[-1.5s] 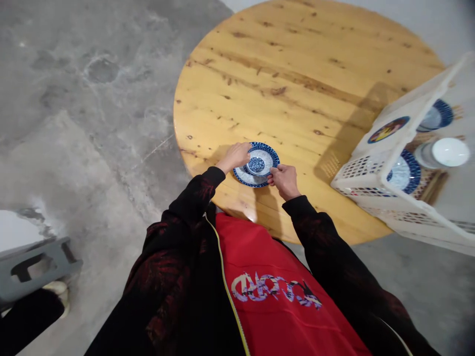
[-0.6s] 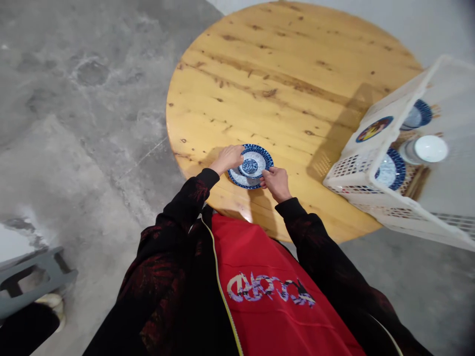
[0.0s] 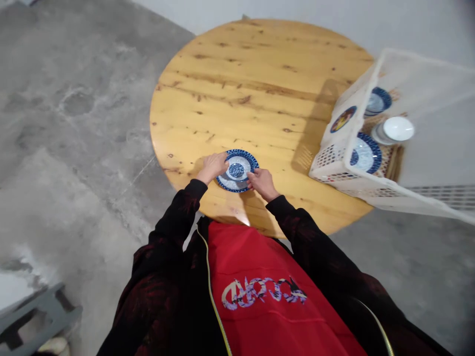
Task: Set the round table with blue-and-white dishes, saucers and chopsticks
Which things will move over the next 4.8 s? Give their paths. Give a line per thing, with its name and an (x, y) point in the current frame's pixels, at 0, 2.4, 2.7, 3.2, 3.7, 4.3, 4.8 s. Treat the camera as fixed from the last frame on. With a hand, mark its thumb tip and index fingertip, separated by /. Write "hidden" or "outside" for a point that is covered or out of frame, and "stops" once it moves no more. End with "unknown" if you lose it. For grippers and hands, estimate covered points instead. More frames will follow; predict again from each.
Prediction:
small white saucer: (399, 129) (405, 119) (424, 104) outside (313, 151) (280, 179) (276, 178)
pair of wooden chopsticks: hidden (402, 167) (402, 167) (404, 177) (409, 195) (328, 199) (328, 199)
left hand: (225, 162)/(226, 159) (394, 112)/(388, 111) unknown
right hand: (247, 174)/(249, 177) (403, 162)/(393, 163) (404, 161)/(396, 163) unknown

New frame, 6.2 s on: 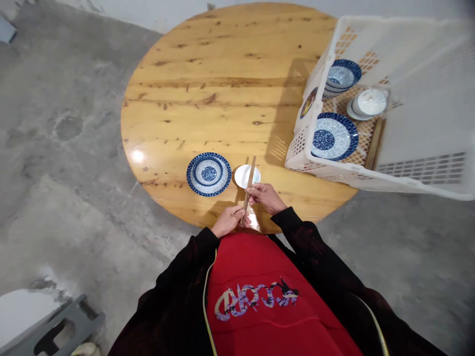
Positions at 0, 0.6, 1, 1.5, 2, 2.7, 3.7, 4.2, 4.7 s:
pair of wooden chopsticks: (249, 190) (245, 182) (246, 180) (246, 180) (245, 179) (235, 173) stops
blue-and-white plate: (327, 137) (327, 137) (327, 137) (327, 137) (327, 137) (327, 137) (326, 135) (413, 104) (230, 212)
left hand: (249, 210)/(248, 217) (246, 202)/(246, 208) (246, 201)/(247, 206) (248, 200)/(246, 206) (243, 197)/(243, 205) (325, 126)/(325, 122) (324, 116)/(325, 117) (388, 74)/(390, 77) (199, 214)/(206, 206)
right hand: (242, 190)/(250, 195) (246, 197)/(248, 201) (251, 197)/(251, 201) (247, 195)/(247, 201) (250, 195)/(247, 200) (408, 128)/(390, 140) (348, 142)/(357, 147) unknown

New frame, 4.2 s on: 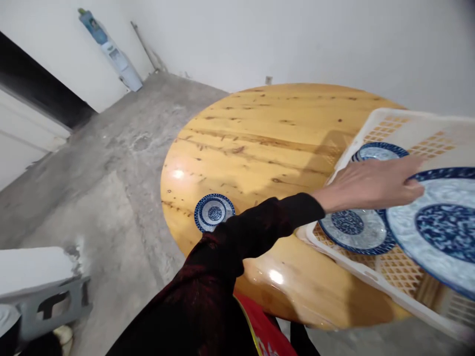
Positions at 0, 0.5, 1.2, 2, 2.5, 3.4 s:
blue-and-white plate: (449, 227) (208, 260) (136, 227) (169, 173) (184, 158) (190, 154)
left hand: (411, 184)/(411, 188) (184, 248)/(194, 243) (120, 224)/(132, 218) (162, 164)/(158, 168) (185, 147)/(186, 150) unknown

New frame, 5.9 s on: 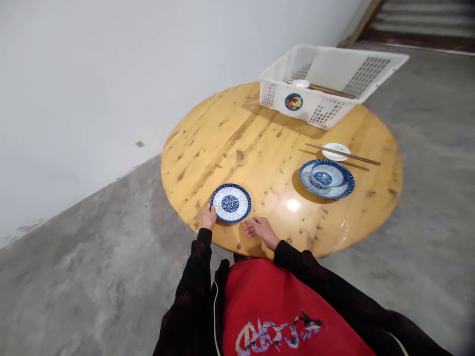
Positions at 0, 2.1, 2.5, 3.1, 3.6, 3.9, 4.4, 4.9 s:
left hand: (212, 207)/(214, 211) (216, 199)/(217, 200) (217, 201)/(217, 204) (188, 222)/(191, 220) (225, 239)/(229, 240) (284, 251)/(288, 252) (430, 265)/(431, 271) (428, 208)/(428, 214)
right hand: (246, 219)/(246, 223) (257, 221)/(257, 220) (255, 228)/(254, 229) (251, 247)/(250, 249) (261, 256)/(261, 260) (311, 253)/(310, 259) outside/(447, 278) outside/(449, 209)

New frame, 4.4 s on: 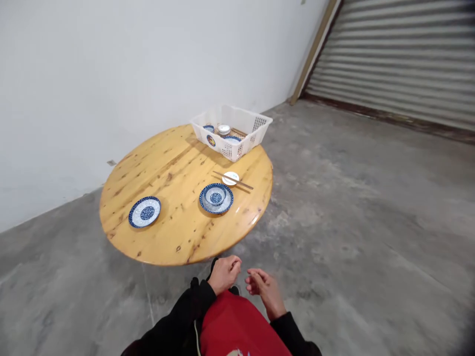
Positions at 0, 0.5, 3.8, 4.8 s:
blue-and-white bowl: (209, 129) (209, 129) (253, 165) (191, 238)
left hand: (238, 262)/(243, 267) (250, 222)/(254, 227) (262, 167)/(244, 168) (184, 251)/(189, 250)
right hand: (249, 267)/(248, 272) (263, 215)/(262, 223) (263, 166)/(259, 167) (199, 228)/(198, 231)

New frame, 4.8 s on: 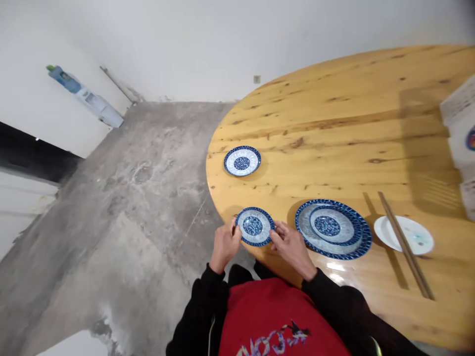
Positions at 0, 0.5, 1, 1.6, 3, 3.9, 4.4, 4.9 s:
blue-and-white bowl: (254, 226) (239, 167) (240, 159) (241, 159) (242, 152) stops
left hand: (238, 227)/(243, 231) (228, 166)/(229, 170) (232, 155)/(235, 158) (235, 155)/(240, 154) (226, 162)/(230, 164) outside outside outside
right hand: (270, 231)/(267, 228) (251, 174)/(251, 176) (249, 166)/(249, 166) (249, 168)/(248, 166) (240, 204)/(241, 206) outside unknown

